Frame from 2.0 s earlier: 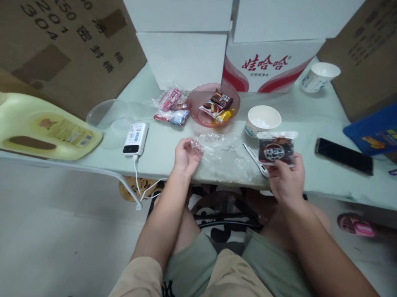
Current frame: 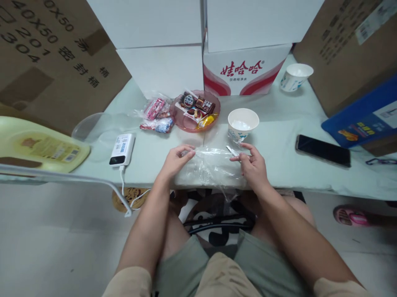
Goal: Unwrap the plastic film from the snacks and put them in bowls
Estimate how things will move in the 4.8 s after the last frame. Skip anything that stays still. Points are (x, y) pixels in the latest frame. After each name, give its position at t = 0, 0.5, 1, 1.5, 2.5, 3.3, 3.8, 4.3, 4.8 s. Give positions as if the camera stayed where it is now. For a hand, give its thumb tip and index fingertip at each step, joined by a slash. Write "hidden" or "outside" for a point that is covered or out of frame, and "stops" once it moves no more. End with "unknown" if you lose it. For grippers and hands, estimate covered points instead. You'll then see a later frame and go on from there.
clear plastic film: (215, 167) (214, 168) (211, 162) (209, 158) (213, 166) (214, 171) (208, 174) (209, 171) (216, 159)
left hand: (195, 151)/(193, 155) (194, 154)/(192, 154) (185, 138)/(184, 143) (177, 136)/(178, 144) (187, 155)/(176, 137) (184, 156)/(181, 158) (194, 154)/(190, 155) (185, 160)/(191, 143) (205, 150)/(204, 151)
right hand: (238, 152)/(238, 146) (244, 149)/(243, 144) (240, 161)/(234, 146) (246, 149)/(247, 138) (248, 154)/(244, 150) (243, 158)/(244, 161) (244, 157)/(244, 150) (215, 167)/(214, 168) (225, 153)/(222, 156)

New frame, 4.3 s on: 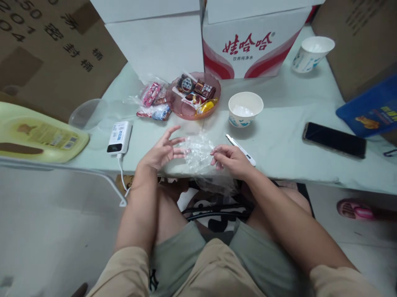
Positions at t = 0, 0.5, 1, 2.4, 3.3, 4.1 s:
clear plastic film: (205, 161) (213, 148) (213, 153) (215, 156) (214, 153) (219, 151)
left hand: (177, 148)/(187, 131) (201, 139)/(201, 140) (207, 146)/(205, 145) (210, 153)/(212, 150) (207, 158)/(205, 138) (220, 150)/(218, 149)
right hand: (211, 157)/(210, 157) (222, 142)/(220, 145) (219, 153)/(219, 148) (226, 150)/(236, 129) (223, 153)/(227, 137) (216, 155)/(222, 149)

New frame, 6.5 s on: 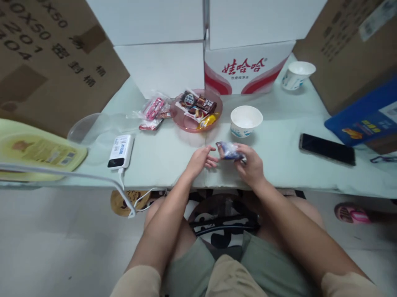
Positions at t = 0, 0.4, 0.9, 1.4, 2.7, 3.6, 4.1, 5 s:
blue and orange snack packets: (229, 151) (201, 141) (212, 147) (195, 139) (216, 157) (214, 155) (227, 164) (239, 158)
clear plastic film: hidden hidden hidden hidden (238, 155) (234, 144) (212, 170) (193, 168)
white utility knife: hidden (238, 153) (233, 163) (226, 166) hidden (245, 161) stops
left hand: (212, 145)/(215, 151) (206, 146)/(194, 133) (218, 156)/(206, 136) (205, 147)/(194, 133) (196, 141)/(199, 144) (205, 156)/(202, 161) (198, 154)/(197, 164) unknown
right hand: (235, 159)/(231, 152) (239, 158)/(238, 149) (227, 157)/(224, 163) (225, 165)/(224, 173) (246, 149)/(252, 151) (223, 169)/(224, 161) (232, 162)/(228, 151) (231, 163)/(228, 152)

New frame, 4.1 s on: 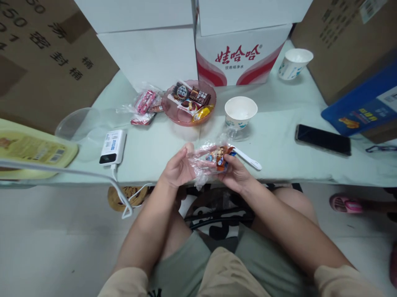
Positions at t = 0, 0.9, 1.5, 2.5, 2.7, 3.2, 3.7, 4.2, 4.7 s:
blue and orange snack packets: (220, 158) (234, 151) (180, 111) stops
clear plastic film: (203, 163) (184, 162) (172, 162) (212, 175) (212, 170) (206, 160) (204, 154) (202, 160) (204, 160)
right hand: (224, 154)/(221, 144) (223, 156)/(221, 145) (178, 129)/(177, 113) (229, 147)/(232, 152) (234, 144)/(237, 149) (240, 138)/(240, 143) (233, 152)/(235, 133) (234, 158)/(237, 157) (247, 142)/(253, 134)

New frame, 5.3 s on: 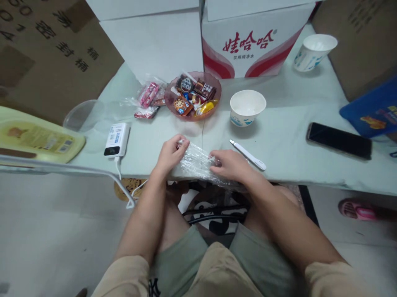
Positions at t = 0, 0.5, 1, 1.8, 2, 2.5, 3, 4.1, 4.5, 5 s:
clear plastic film: (200, 163) (206, 165) (206, 154) (208, 156) (209, 157) (205, 152) (210, 150) (212, 152) (259, 75) hidden
left hand: (194, 141)/(186, 146) (201, 147)/(198, 139) (174, 125)/(186, 131) (197, 142)/(198, 140) (191, 140)/(197, 142) (195, 146)/(184, 121) (198, 148)/(201, 141) (217, 157)/(212, 151) (203, 146)/(199, 142) (198, 149)/(196, 152)
right hand: (212, 168)/(208, 163) (215, 166)/(215, 170) (216, 147)/(213, 146) (226, 148)/(225, 133) (233, 148)/(230, 133) (214, 150)/(218, 142) (222, 148)/(217, 143) (214, 158)/(221, 151) (260, 96)/(258, 94) (221, 106)/(224, 103)

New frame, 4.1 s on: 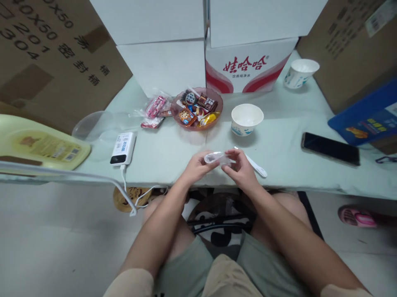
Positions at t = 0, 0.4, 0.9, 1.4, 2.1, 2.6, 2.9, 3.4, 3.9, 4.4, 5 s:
clear plastic film: (218, 158) (258, 92) hidden hidden hidden hidden hidden hidden hidden hidden hidden
white utility knife: (253, 164) (253, 164) (253, 164) (253, 164) (253, 164) (253, 164) (253, 164) (253, 164) (253, 164) (253, 164) (239, 152)
pink film-wrapped snack pack: (156, 106) (156, 106) (156, 106) (156, 106) (150, 108) (197, 153) (205, 150) (213, 157) (213, 142) (207, 140) (199, 137)
left hand: (224, 163)/(218, 158) (211, 153)/(205, 149) (207, 156)/(203, 159) (193, 151)/(190, 156) (193, 151)/(193, 154) (189, 146)/(193, 137) (208, 149)/(200, 137) (216, 171)/(208, 138) (215, 149)/(203, 132) (213, 147)/(198, 134) (204, 145)/(186, 133)
right hand: (220, 165)/(225, 158) (260, 109)/(257, 107) (223, 117)/(226, 114) (216, 106)/(218, 104) (147, 104)/(152, 110) (203, 173)/(195, 173) (216, 162)/(209, 163) (215, 164)/(213, 150) (215, 149)/(214, 144) (214, 157)/(208, 147) (236, 152)/(236, 149)

